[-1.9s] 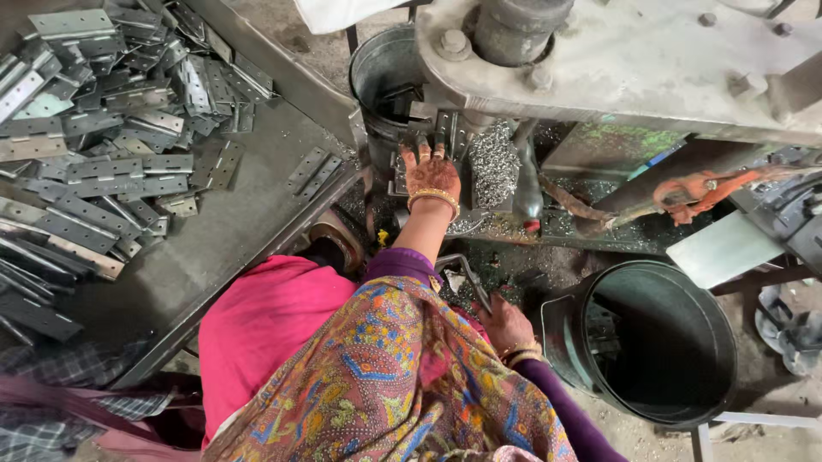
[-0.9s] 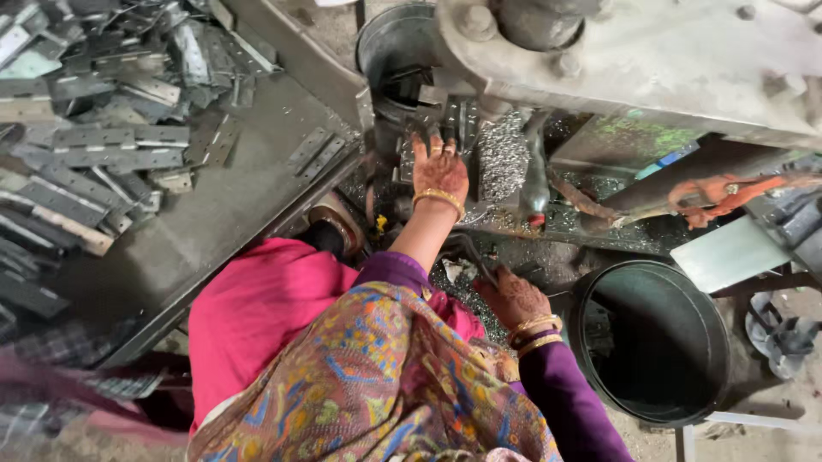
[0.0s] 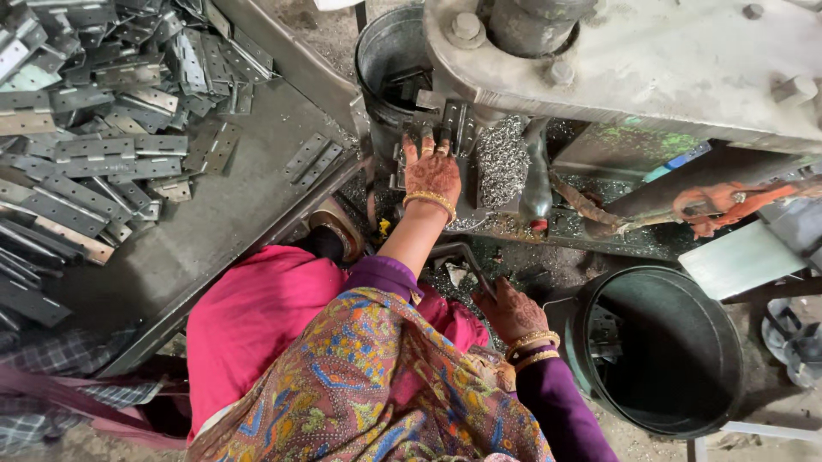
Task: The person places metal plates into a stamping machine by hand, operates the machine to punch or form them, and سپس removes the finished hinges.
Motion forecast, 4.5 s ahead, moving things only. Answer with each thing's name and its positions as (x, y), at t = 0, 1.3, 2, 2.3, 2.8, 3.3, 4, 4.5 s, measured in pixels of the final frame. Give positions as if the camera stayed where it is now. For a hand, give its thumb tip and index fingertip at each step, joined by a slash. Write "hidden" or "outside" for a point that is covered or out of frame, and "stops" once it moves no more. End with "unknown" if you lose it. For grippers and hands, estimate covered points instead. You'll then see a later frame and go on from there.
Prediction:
bent metal machine lever: (477, 269) (485, 253) (484, 253) (483, 251) (492, 249) (485, 261) (478, 279) (477, 283)
dark steel hinge: (312, 160) (312, 160) (294, 161) (289, 177) (446, 180) (459, 164) (469, 145) (471, 142)
left hand: (448, 170)/(446, 155) (330, 166)/(327, 148) (315, 179)/(293, 168) (294, 185)/(289, 175) (429, 188)/(426, 156) (468, 200)/(451, 191) (453, 185)/(449, 168) (451, 181)/(449, 168)
right hand: (476, 295)/(494, 294) (506, 275)/(523, 257) (501, 256)/(521, 245) (501, 255)/(519, 243) (501, 253)/(521, 242) (482, 293)/(508, 259) (481, 298)/(494, 299) (479, 303)/(486, 303)

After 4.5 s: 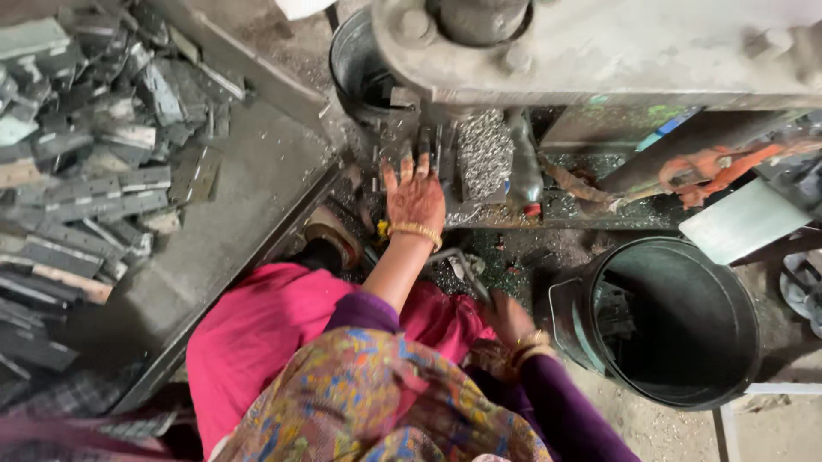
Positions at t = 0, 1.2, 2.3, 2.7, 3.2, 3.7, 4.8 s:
bent metal machine lever: (473, 278) (475, 278) (467, 243) (465, 245) (466, 248) (469, 272) (472, 265)
dark steel hinge: (429, 144) (418, 129) (429, 193) (428, 184) (417, 166) (422, 166) (425, 166)
left hand: (431, 181)/(428, 169) (433, 166)/(431, 143) (435, 228)/(431, 213) (427, 217)/(428, 183) (427, 195)/(421, 180) (422, 195)/(419, 178) (424, 204)/(419, 196)
right hand: (477, 298)/(485, 297) (479, 310)/(492, 303) (482, 235)/(499, 226) (478, 240)/(502, 222) (472, 267)/(493, 248) (468, 292)/(483, 292) (475, 289)/(487, 293)

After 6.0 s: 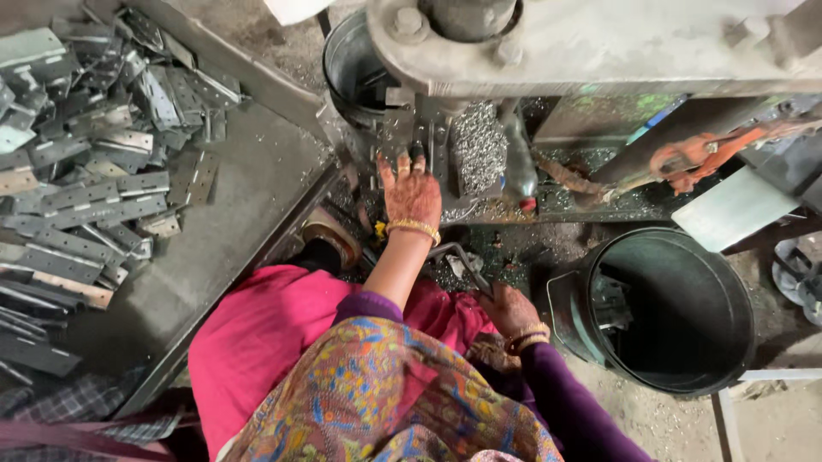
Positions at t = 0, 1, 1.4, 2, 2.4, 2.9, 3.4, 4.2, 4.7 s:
bent metal machine lever: (473, 272) (471, 261) (473, 259) (471, 264) (471, 267) (469, 274) (480, 273) (500, 220) (509, 210)
dark steel hinge: (424, 146) (426, 137) (427, 139) (424, 125) (429, 128) (425, 124) (435, 114) stops
brownish steel hinge: (194, 177) (194, 177) (194, 177) (194, 177) (194, 177) (194, 177) (194, 177) (163, 183) (155, 214)
long steel hinge: (126, 208) (126, 208) (126, 208) (126, 208) (126, 208) (126, 208) (126, 208) (126, 208) (116, 191)
left hand: (428, 181)/(425, 176) (428, 184)/(425, 172) (427, 181)/(425, 169) (429, 172)/(427, 161) (431, 169)/(428, 156) (430, 160)/(427, 150) (437, 157)/(438, 147) (251, 175)/(230, 162) (222, 170)/(211, 157)
right hand: (473, 286)/(485, 289) (476, 285)/(488, 287) (476, 283)/(491, 286) (477, 295)/(493, 294) (474, 291)/(490, 290) (469, 292)/(488, 290) (478, 292)/(497, 291) (529, 203)/(543, 193) (549, 196)/(551, 184)

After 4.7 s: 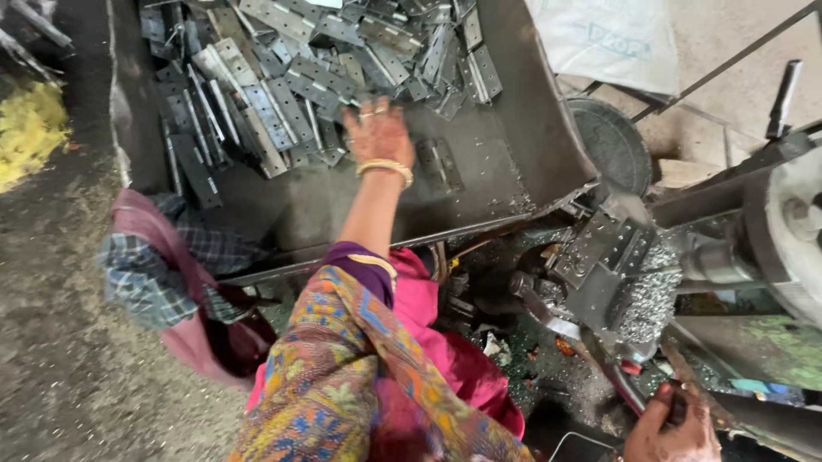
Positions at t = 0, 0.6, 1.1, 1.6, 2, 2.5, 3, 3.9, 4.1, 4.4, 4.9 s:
bent metal machine lever: (614, 372) (607, 371) (604, 373) (608, 375) (605, 382) (589, 372) (591, 369) (585, 390) (576, 373) (539, 363) (508, 368)
grey steel hinge: hidden hidden hidden hidden hidden hidden (443, 170) (444, 182) (541, 269) (560, 265) (566, 253)
long steel hinge: (349, 103) (375, 125) hidden hidden hidden hidden hidden hidden hidden hidden hidden
left hand: (398, 136)/(397, 119) (392, 140)/(389, 137) (378, 158)/(345, 139) (400, 170)/(384, 155) (383, 163)/(344, 133) (397, 156)/(367, 137) (420, 185)/(418, 159) (431, 206)/(441, 181) (527, 301)/(542, 289) (545, 301)/(538, 286) (553, 286)/(547, 272)
right hand: (668, 396)/(673, 385) (660, 385)/(661, 391) (652, 389)/(649, 390) (654, 382)/(665, 375) (658, 392)/(665, 390) (632, 392)/(632, 395) (638, 386)/(639, 395) (608, 403)/(617, 406) (590, 393)/(602, 394) (538, 398)/(560, 380) (502, 404)/(509, 405)

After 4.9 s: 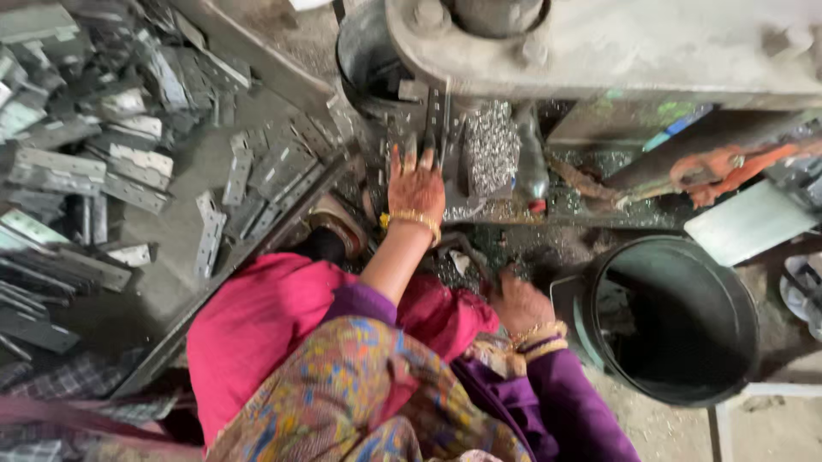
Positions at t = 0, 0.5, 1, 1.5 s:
bent metal machine lever: (478, 261) (477, 259) (488, 276) (492, 241)
grey steel hinge: (433, 139) (441, 125) (441, 110) (456, 159)
left hand: (441, 173)/(435, 165) (442, 159)/(437, 148) (447, 141)/(447, 125) (461, 207)/(448, 181)
right hand: (489, 291)/(499, 288) (482, 295)/(496, 296) (482, 288)/(497, 289) (512, 244)/(526, 229)

